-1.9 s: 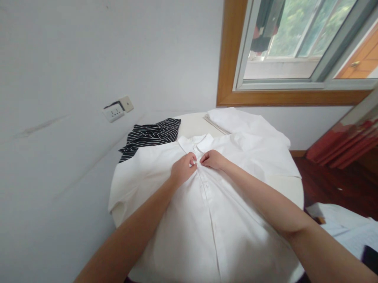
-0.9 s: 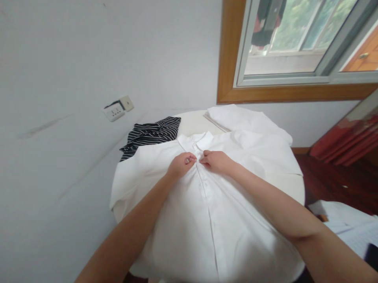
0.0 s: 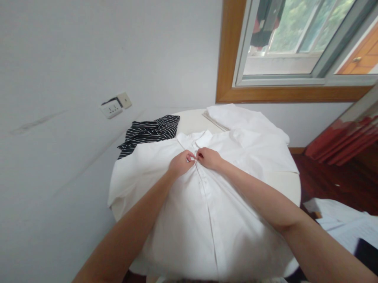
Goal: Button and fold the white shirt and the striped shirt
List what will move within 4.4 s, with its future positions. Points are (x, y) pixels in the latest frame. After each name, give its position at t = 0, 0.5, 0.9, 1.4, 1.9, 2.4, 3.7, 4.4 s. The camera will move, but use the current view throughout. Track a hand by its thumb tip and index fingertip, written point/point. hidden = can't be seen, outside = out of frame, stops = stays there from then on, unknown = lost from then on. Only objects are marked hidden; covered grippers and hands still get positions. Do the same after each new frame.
left hand: (193, 161)/(193, 158) (198, 158)/(195, 163) (198, 163)/(195, 165) (197, 160)/(193, 161) (191, 156)/(190, 152) (191, 155)/(194, 149) (184, 170)/(188, 164) (189, 200)/(196, 184)
right hand: (199, 157)/(198, 158) (198, 156)/(200, 159) (197, 157)/(202, 160) (200, 144)/(201, 155) (202, 154)/(202, 151) (201, 160)/(200, 147) (223, 171)/(218, 165) (242, 189)/(236, 173)

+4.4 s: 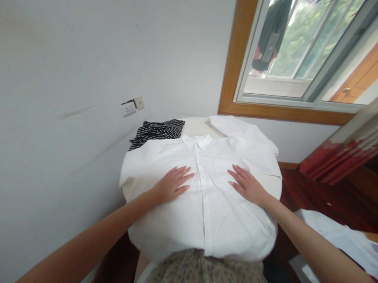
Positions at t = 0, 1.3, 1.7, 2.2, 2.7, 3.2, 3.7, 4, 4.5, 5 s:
left hand: (187, 187)/(194, 176) (199, 177)/(198, 178) (199, 176)/(196, 179) (200, 174)/(196, 178) (200, 174)/(197, 180) (201, 174)/(196, 179) (201, 175)/(197, 180) stops
right hand: (232, 184)/(229, 171) (206, 179)/(205, 180) (204, 172)/(203, 173) (202, 174)/(202, 176) (201, 175)/(201, 177) (200, 175)/(201, 177) (200, 177)/(200, 178) (197, 179)/(201, 179) (202, 180)/(203, 179) (200, 172)/(203, 172)

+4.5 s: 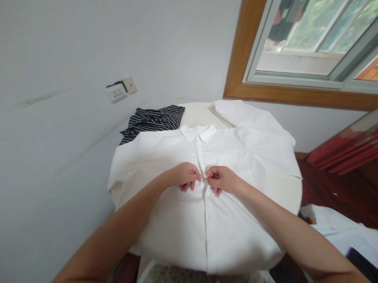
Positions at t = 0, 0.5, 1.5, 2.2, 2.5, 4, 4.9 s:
left hand: (205, 179)/(197, 183) (204, 179)/(199, 182) (204, 179)/(199, 182) (204, 178)/(198, 184) (205, 178)/(197, 185) (201, 180)/(196, 181) (165, 136)/(164, 131)
right hand: (205, 183)/(207, 181) (203, 175)/(206, 174) (204, 178)/(204, 179) (200, 180)/(203, 181) (201, 180)/(203, 181) (202, 175)/(206, 182) (228, 133)/(228, 133)

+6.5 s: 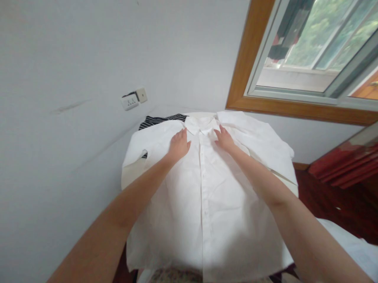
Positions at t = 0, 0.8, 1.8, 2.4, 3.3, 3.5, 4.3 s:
white button-up shirt: (204, 173) (203, 164) (207, 164) (206, 165) stops
left hand: (189, 142)/(186, 130) (198, 171)/(201, 172) (206, 177)/(206, 176) (207, 178)/(204, 179) (209, 178)/(205, 180) stops
right hand: (216, 141)/(215, 131) (203, 177)/(206, 176) (212, 173)/(214, 172) (211, 177)/(212, 176) (211, 178)/(210, 180) (211, 178)/(209, 180) (207, 177)/(208, 179)

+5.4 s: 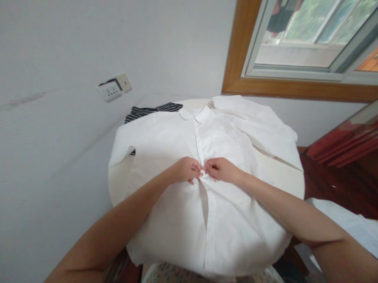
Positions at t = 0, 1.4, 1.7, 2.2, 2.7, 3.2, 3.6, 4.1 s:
left hand: (204, 176)/(201, 174) (191, 179)/(192, 165) (189, 178)/(188, 163) (190, 203)/(193, 184) (178, 206)/(184, 186) (181, 204)/(184, 185) unknown
right hand: (207, 169)/(210, 176) (223, 170)/(223, 155) (233, 166)/(230, 153) (236, 208)/(232, 185) (264, 197)/(257, 180) (273, 192)/(281, 192) (276, 191)/(278, 190) (275, 190)/(278, 188)

